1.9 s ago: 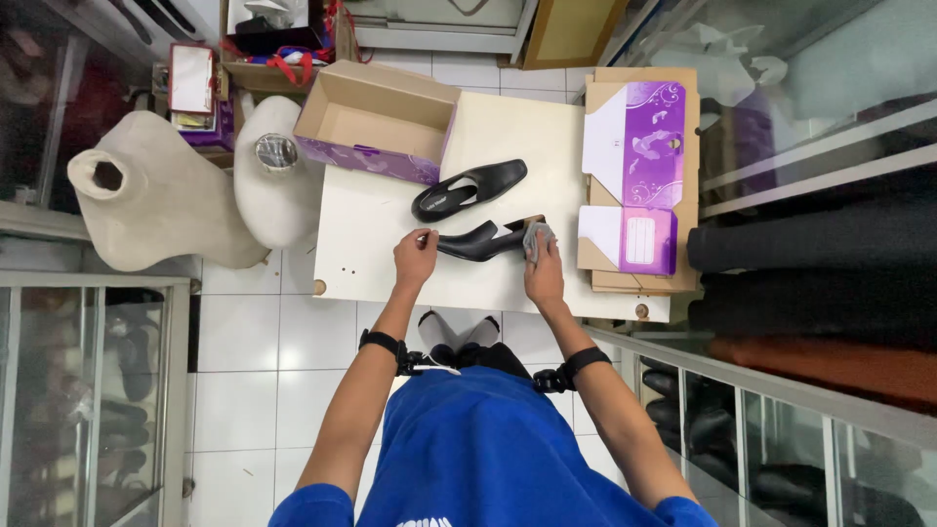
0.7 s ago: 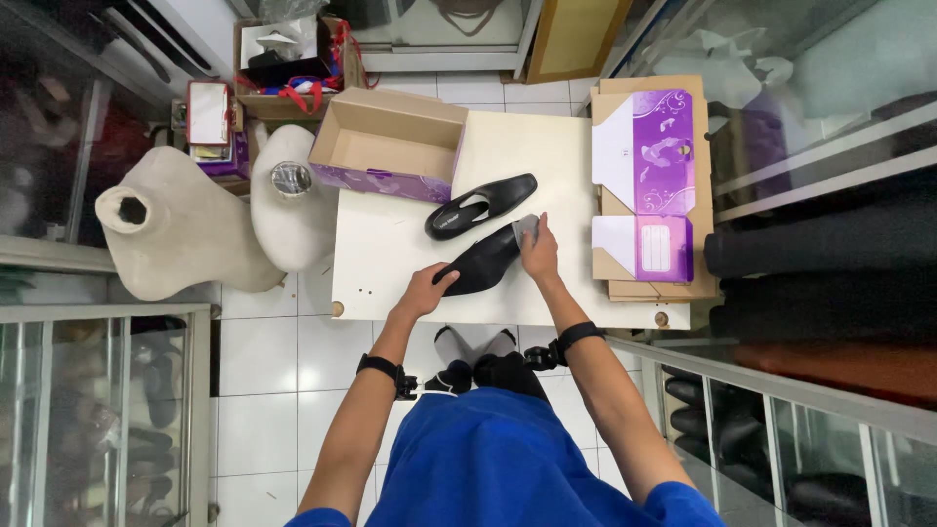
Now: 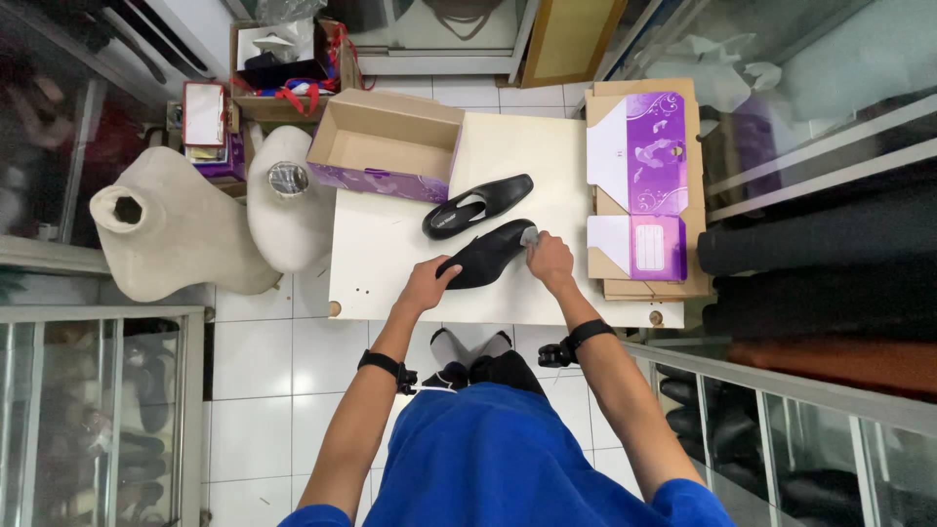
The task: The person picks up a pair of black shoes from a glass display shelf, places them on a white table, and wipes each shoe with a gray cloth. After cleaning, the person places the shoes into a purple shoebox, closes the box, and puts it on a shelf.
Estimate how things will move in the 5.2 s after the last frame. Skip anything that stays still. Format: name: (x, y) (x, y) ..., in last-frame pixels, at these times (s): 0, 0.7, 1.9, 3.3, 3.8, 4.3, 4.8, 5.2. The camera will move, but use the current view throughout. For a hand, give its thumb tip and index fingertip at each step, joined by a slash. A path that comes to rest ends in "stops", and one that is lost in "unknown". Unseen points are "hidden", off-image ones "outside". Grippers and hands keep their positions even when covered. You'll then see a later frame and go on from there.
black heeled shoe: (485, 256) (485, 245) (500, 230) (502, 226) (494, 225) (493, 225) (486, 226) (479, 229)
gray cloth: (530, 239) (533, 227) (516, 233) (521, 229) (510, 214) (509, 212) (504, 239) (470, 283)
left hand: (460, 267)/(454, 264) (461, 248)/(454, 238) (478, 224)/(482, 216) (518, 253)/(509, 203) (509, 247)/(505, 202) (512, 249)/(500, 207) (494, 248)/(483, 204) (490, 249)/(474, 205)
right hand: (528, 246)/(542, 243) (528, 234)/(525, 224) (502, 253)/(509, 223) (527, 224)/(521, 218) (515, 215)/(508, 201) (511, 212)/(504, 197) (511, 232)/(508, 220) (501, 250)/(504, 234)

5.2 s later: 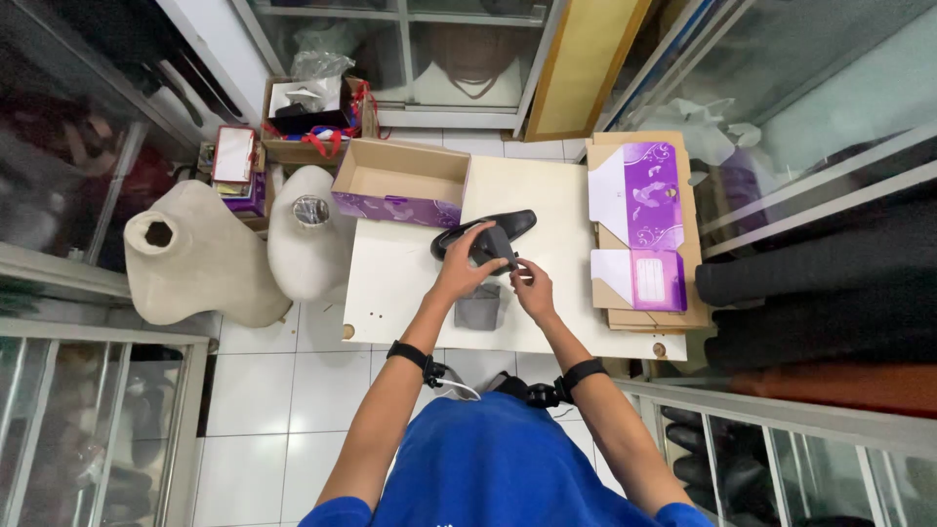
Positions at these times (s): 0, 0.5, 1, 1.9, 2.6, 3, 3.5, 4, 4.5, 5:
black heeled shoe: (493, 249) (496, 249) (474, 250) (469, 181) (410, 203) (404, 206) (411, 215) stops
left hand: (506, 263)/(492, 223) (488, 231)/(475, 216) (431, 224)/(431, 234) (389, 210)/(393, 200) (386, 215)/(392, 212) (390, 219)/(394, 213) (389, 223)/(379, 193) (397, 230)/(384, 196) (429, 228)/(431, 208) (462, 264)/(457, 260)
right hand: (513, 272)/(516, 258) (505, 279)/(519, 240) (516, 280)/(519, 241) (508, 162)/(517, 160) (441, 168)/(456, 160) (411, 200)/(421, 180) (403, 201)/(424, 209) (414, 205)/(420, 195) (487, 228)/(489, 220) (490, 294)/(497, 272)

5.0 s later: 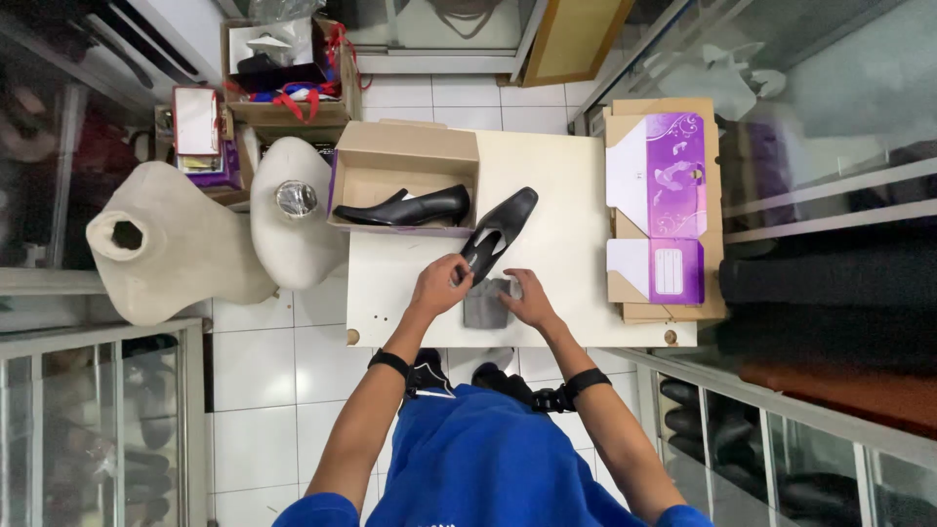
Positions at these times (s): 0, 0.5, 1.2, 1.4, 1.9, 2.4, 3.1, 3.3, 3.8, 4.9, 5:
black heeled shoe: (495, 237) (507, 243) (500, 239) (501, 255) (488, 267) (491, 260) (492, 257) (488, 258) (489, 258) (506, 269) (505, 275)
gray cloth: (486, 305) (495, 299) (564, 273) (559, 243) (534, 252) (533, 246) (542, 239) (535, 241) (511, 246) (486, 260) (510, 256)
left hand: (471, 273)/(465, 269) (490, 315)/(476, 299) (491, 283)/(487, 263) (489, 289)/(480, 273) (460, 283)/(446, 261) (457, 282)/(445, 263) (455, 279)/(441, 258) (455, 279)/(441, 258) (459, 281)/(444, 258) (484, 290)/(473, 250) (486, 293)/(477, 252)
right hand: (499, 294)/(505, 270) (507, 318)/(512, 278) (572, 286)/(577, 267) (564, 257)/(583, 225) (512, 262)/(517, 241) (521, 264)/(523, 239) (526, 252)/(536, 225) (508, 252)/(522, 229) (494, 256)/(504, 234) (489, 267)/(482, 248) (509, 255)/(501, 244)

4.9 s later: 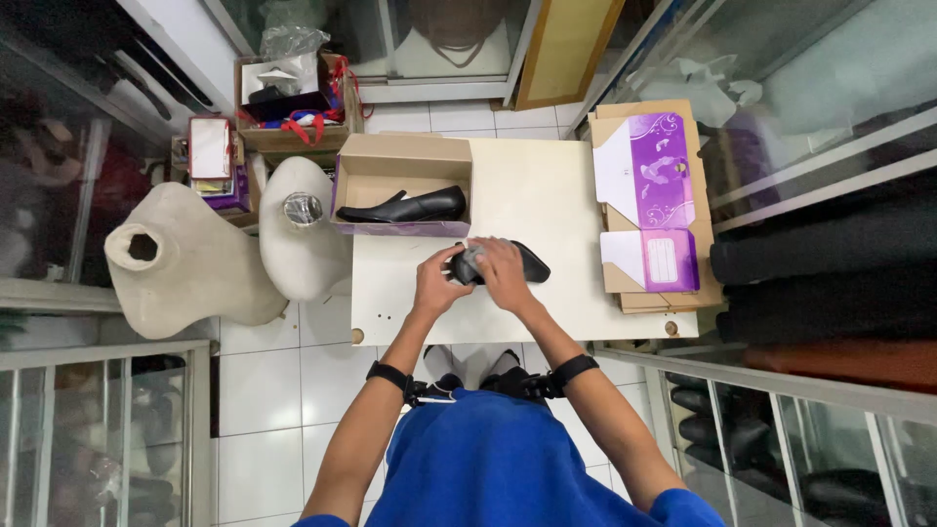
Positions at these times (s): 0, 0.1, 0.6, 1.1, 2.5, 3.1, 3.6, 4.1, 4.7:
black heeled shoe: (496, 263) (496, 270) (499, 268) (495, 272) (495, 288) (495, 294) (498, 289) (497, 290) (505, 284)
gray cloth: (477, 256) (501, 253) (491, 249) (498, 254) (528, 282) (477, 276) (544, 303) (521, 286) (562, 295)
left hand: (476, 283)/(464, 246) (478, 286)/(468, 248) (479, 284)/(460, 230) (479, 286)/(457, 234) (461, 287)/(460, 275) stops
right hand: (480, 259)/(472, 242) (499, 247)/(491, 240) (486, 256)/(480, 240) (494, 252)/(486, 243) (524, 287)/(522, 271) (471, 279)/(469, 264) (541, 310)/(538, 283) (517, 302)/(508, 277) (556, 306)/(548, 280)

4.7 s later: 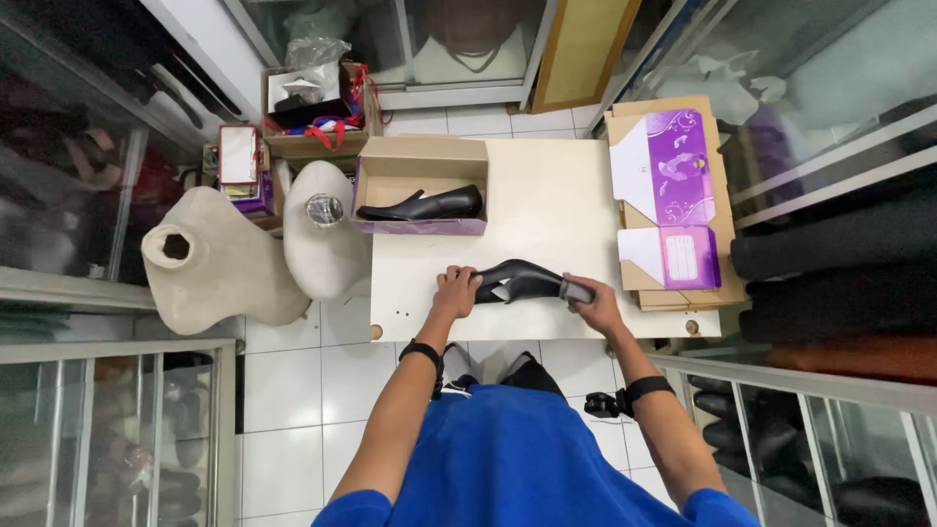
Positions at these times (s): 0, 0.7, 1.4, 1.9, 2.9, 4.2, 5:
black heeled shoe: (520, 281) (516, 271) (507, 269) (505, 278) (485, 268) (549, 257) (582, 263)
gray cloth: (577, 291) (564, 266) (548, 273) (557, 267) (490, 267) (566, 247) (618, 249)
left hand: (479, 280)/(475, 273) (478, 257)/(469, 268) (475, 283)/(472, 267) (475, 288)/(471, 282) (463, 307)/(448, 269) (569, 280)/(562, 246) (604, 283)/(600, 243)
right hand: (571, 302)/(563, 277) (554, 290)/(549, 262) (540, 297)/(536, 270) (557, 280)/(556, 258) (475, 291)/(466, 271) (565, 258)/(554, 238) (595, 260)/(599, 245)

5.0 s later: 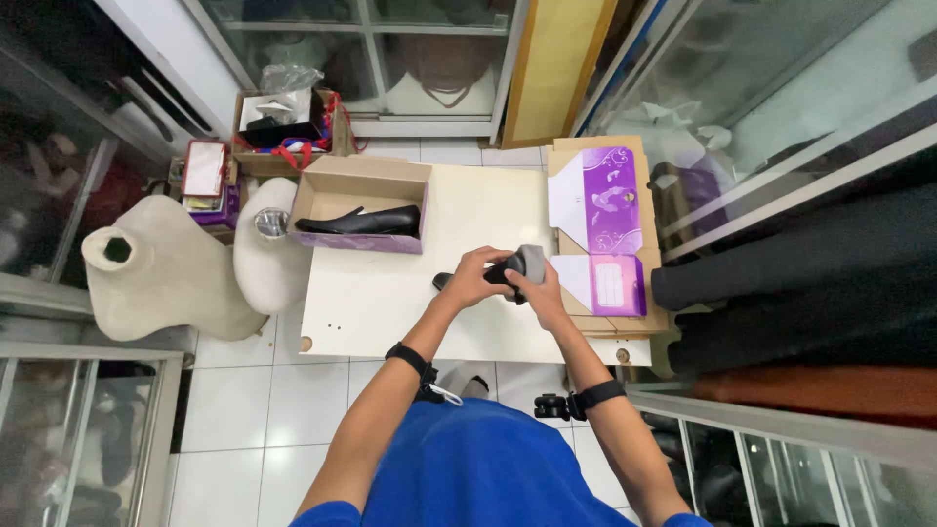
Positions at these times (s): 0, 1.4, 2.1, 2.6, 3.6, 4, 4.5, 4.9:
black heeled shoe: (495, 274) (477, 289) (472, 281) (474, 281) (478, 297) (470, 302) (472, 286) (492, 260)
gray cloth: (531, 263) (516, 278) (504, 272) (507, 276) (506, 271) (503, 275) (493, 273) (489, 257)
left hand: (513, 294)/(513, 256) (468, 313)/(450, 291) (461, 313)/(447, 291) (461, 314)/(446, 291) (454, 319)/(462, 290) (436, 324)/(439, 303) (464, 296)/(459, 278) (490, 274)/(488, 251)
right hand: (508, 272)/(516, 260) (514, 291)/(526, 255) (510, 262)/(520, 253) (504, 278)/(510, 271) (498, 281)/(497, 261) (500, 289)/(495, 268) (492, 281)/(485, 262) (489, 274)/(482, 252)

